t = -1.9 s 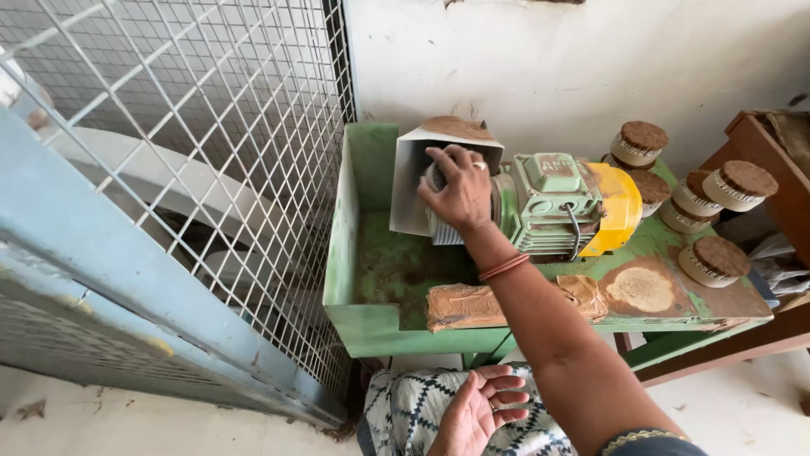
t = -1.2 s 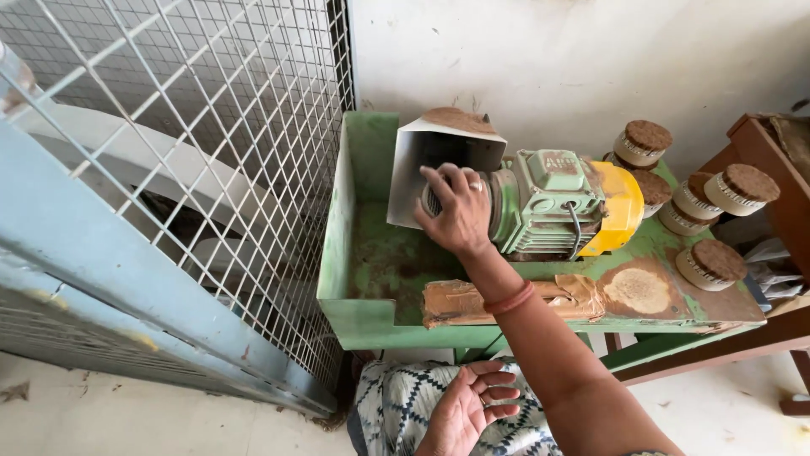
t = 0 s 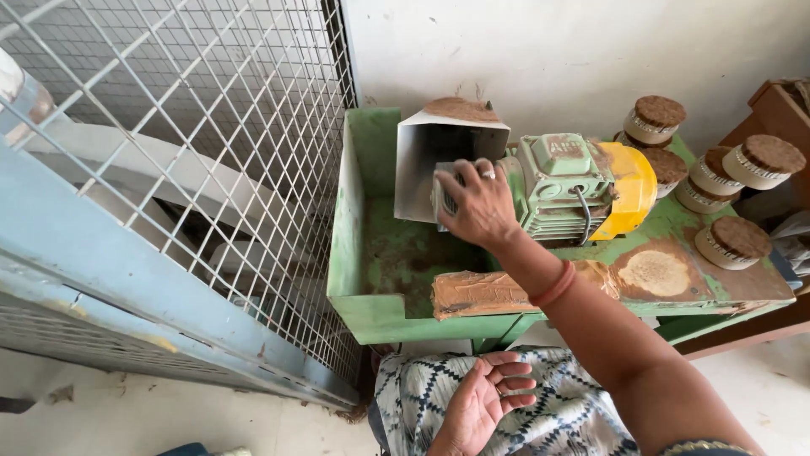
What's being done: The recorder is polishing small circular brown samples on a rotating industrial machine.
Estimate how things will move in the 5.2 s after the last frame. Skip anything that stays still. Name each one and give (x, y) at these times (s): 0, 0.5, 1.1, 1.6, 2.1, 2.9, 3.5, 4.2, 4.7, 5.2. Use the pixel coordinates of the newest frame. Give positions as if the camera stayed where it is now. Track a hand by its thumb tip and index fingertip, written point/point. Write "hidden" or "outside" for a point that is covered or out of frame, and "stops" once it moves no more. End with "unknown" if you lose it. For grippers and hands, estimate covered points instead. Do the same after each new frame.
round brown sample with white ribbed rim: (461, 194) (468, 162) (461, 169) (459, 167) (466, 180) (456, 183) (447, 182) (478, 208) (455, 184) (458, 154)
right hand: (443, 211)/(440, 175) (448, 176)/(452, 143) (441, 180)/(446, 146) (434, 180)/(440, 143) (441, 187)/(444, 151) (435, 192)/(435, 160) (428, 191)/(427, 158) (457, 218)/(458, 182) (434, 192)/(433, 161) (438, 164)/(442, 134)

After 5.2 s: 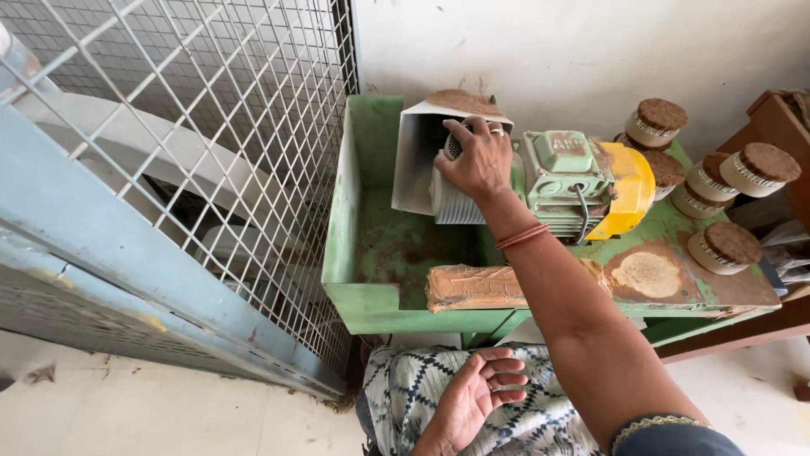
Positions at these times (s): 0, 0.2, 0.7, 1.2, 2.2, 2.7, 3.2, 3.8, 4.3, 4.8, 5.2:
round brown sample with white ribbed rim: (464, 143) (454, 201) (465, 167) (456, 166) (560, 348) (682, 258) (690, 258) (760, 225) (760, 238) stops
round brown sample with white ribbed rim: (663, 174) (663, 174) (663, 174) (663, 174) (663, 174) (663, 174) (663, 174) (663, 174) (679, 177) (734, 200) (517, 217)
left hand: (474, 356)/(507, 353) (472, 353)/(508, 353) (472, 351)/(505, 349) (467, 353)/(500, 348) (467, 370)/(520, 349) (476, 367)/(510, 344) (481, 365)/(508, 348) (472, 365)/(502, 346) (475, 366)/(491, 355) (467, 363)/(503, 347) (477, 368)/(520, 350)
right hand: (444, 153)/(449, 121) (433, 210)/(434, 174) (442, 174)/(448, 140) (435, 179)/(439, 142) (552, 376)/(565, 309) (659, 251)/(689, 217) (655, 269)/(678, 228) (730, 231)/(762, 198) (654, 191)/(703, 164) (780, 218)/(738, 171) (502, 220)/(504, 193)

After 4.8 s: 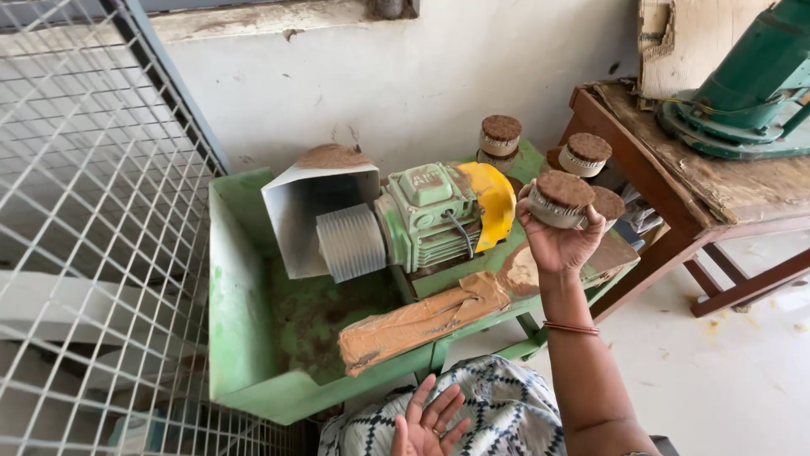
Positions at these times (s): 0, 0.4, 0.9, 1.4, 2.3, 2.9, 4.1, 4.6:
round brown sample with white ribbed rim: (561, 199) (401, 251) (348, 256) (343, 235) (352, 250) (345, 228) (343, 236) (349, 273)
left hand: (396, 411)/(429, 380) (393, 419)/(435, 383) (381, 427)/(427, 393) (375, 421)/(419, 395) (377, 422)/(420, 400) stops
right hand: (595, 207)/(559, 174) (377, 267)/(377, 240) (319, 279)/(308, 249) (313, 251)/(304, 222) (322, 268)/(309, 236) (311, 248)/(300, 216) (311, 253)/(301, 221) (324, 292)/(308, 263)

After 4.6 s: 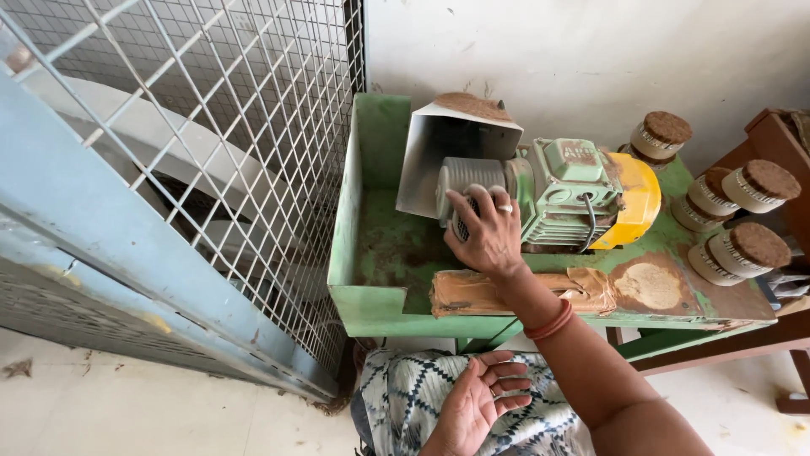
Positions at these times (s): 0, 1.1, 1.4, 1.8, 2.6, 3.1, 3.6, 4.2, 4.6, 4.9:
round brown sample with white ribbed rim: (468, 219) (486, 216) (470, 174) (464, 230) (476, 162) (468, 217) (464, 227) (462, 227) (464, 166) (468, 218)
right hand: (451, 226)/(450, 193) (466, 222)/(465, 189) (450, 188)/(451, 152) (448, 233)/(441, 200) (450, 178)/(453, 143) (450, 220)/(449, 186) (446, 235)/(444, 200) (445, 234)/(443, 198) (444, 170)/(449, 134) (449, 223)/(450, 187)

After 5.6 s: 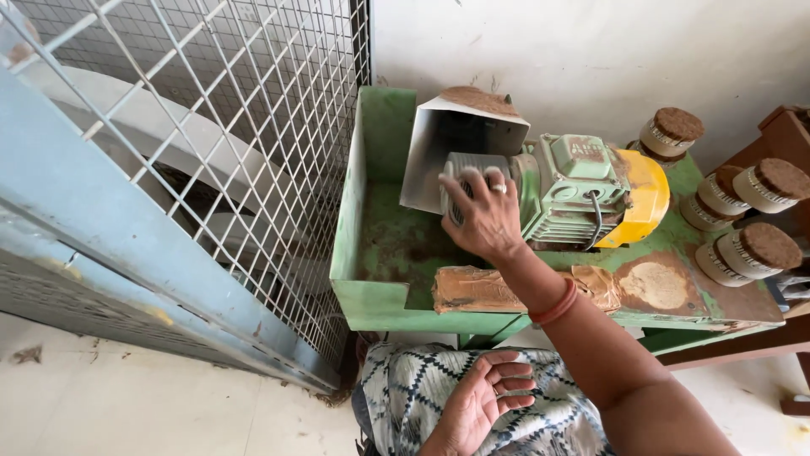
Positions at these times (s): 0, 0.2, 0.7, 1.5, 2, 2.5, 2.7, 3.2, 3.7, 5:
round brown sample with white ribbed rim: (467, 203) (481, 159) (464, 164) (481, 179) (467, 158) (500, 327) (489, 362) (726, 273) (692, 270) (806, 202)
left hand: (479, 360)/(514, 357) (478, 358)/(511, 356) (478, 361)/(511, 356) (478, 361)/(511, 357) (477, 360)/(510, 356) (455, 343)/(490, 323) (452, 345)/(485, 334) (460, 361)/(508, 346) (480, 364)/(514, 345) (466, 366)/(506, 360)
right hand: (449, 211)/(444, 175) (460, 172)/(462, 138) (441, 171)/(442, 134) (458, 185)/(463, 149) (448, 162)/(452, 127) (516, 308)/(485, 278) (524, 351)/(498, 322) (678, 273)/(723, 234) (666, 276)/(704, 236) (754, 214)/outside

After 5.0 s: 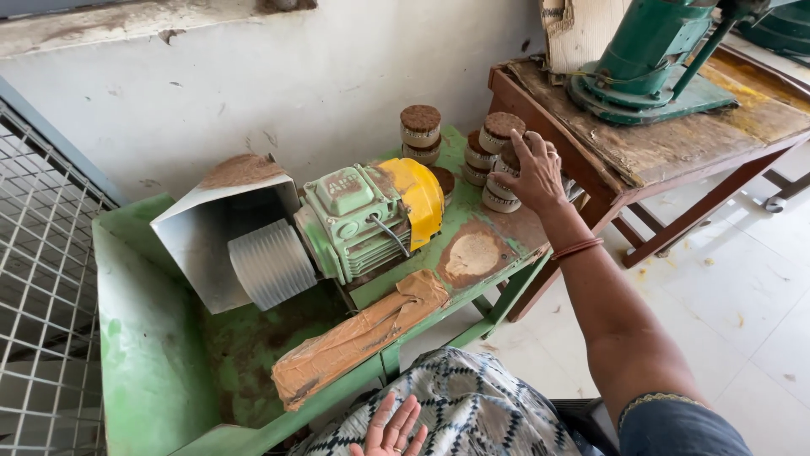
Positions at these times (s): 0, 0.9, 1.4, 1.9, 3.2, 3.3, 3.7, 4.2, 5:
round brown sample with white ribbed rim: (500, 130) (476, 122) (481, 224) (496, 220) (283, 301) (267, 261) (274, 299) (253, 272) (277, 304)
right hand: (494, 179)/(511, 132) (463, 143)/(457, 115) (487, 240)/(504, 205) (488, 239)/(494, 210) (259, 311)/(242, 285) (245, 276)/(231, 249) (250, 303)/(234, 278) (234, 289)/(219, 261) (252, 311)/(235, 283)

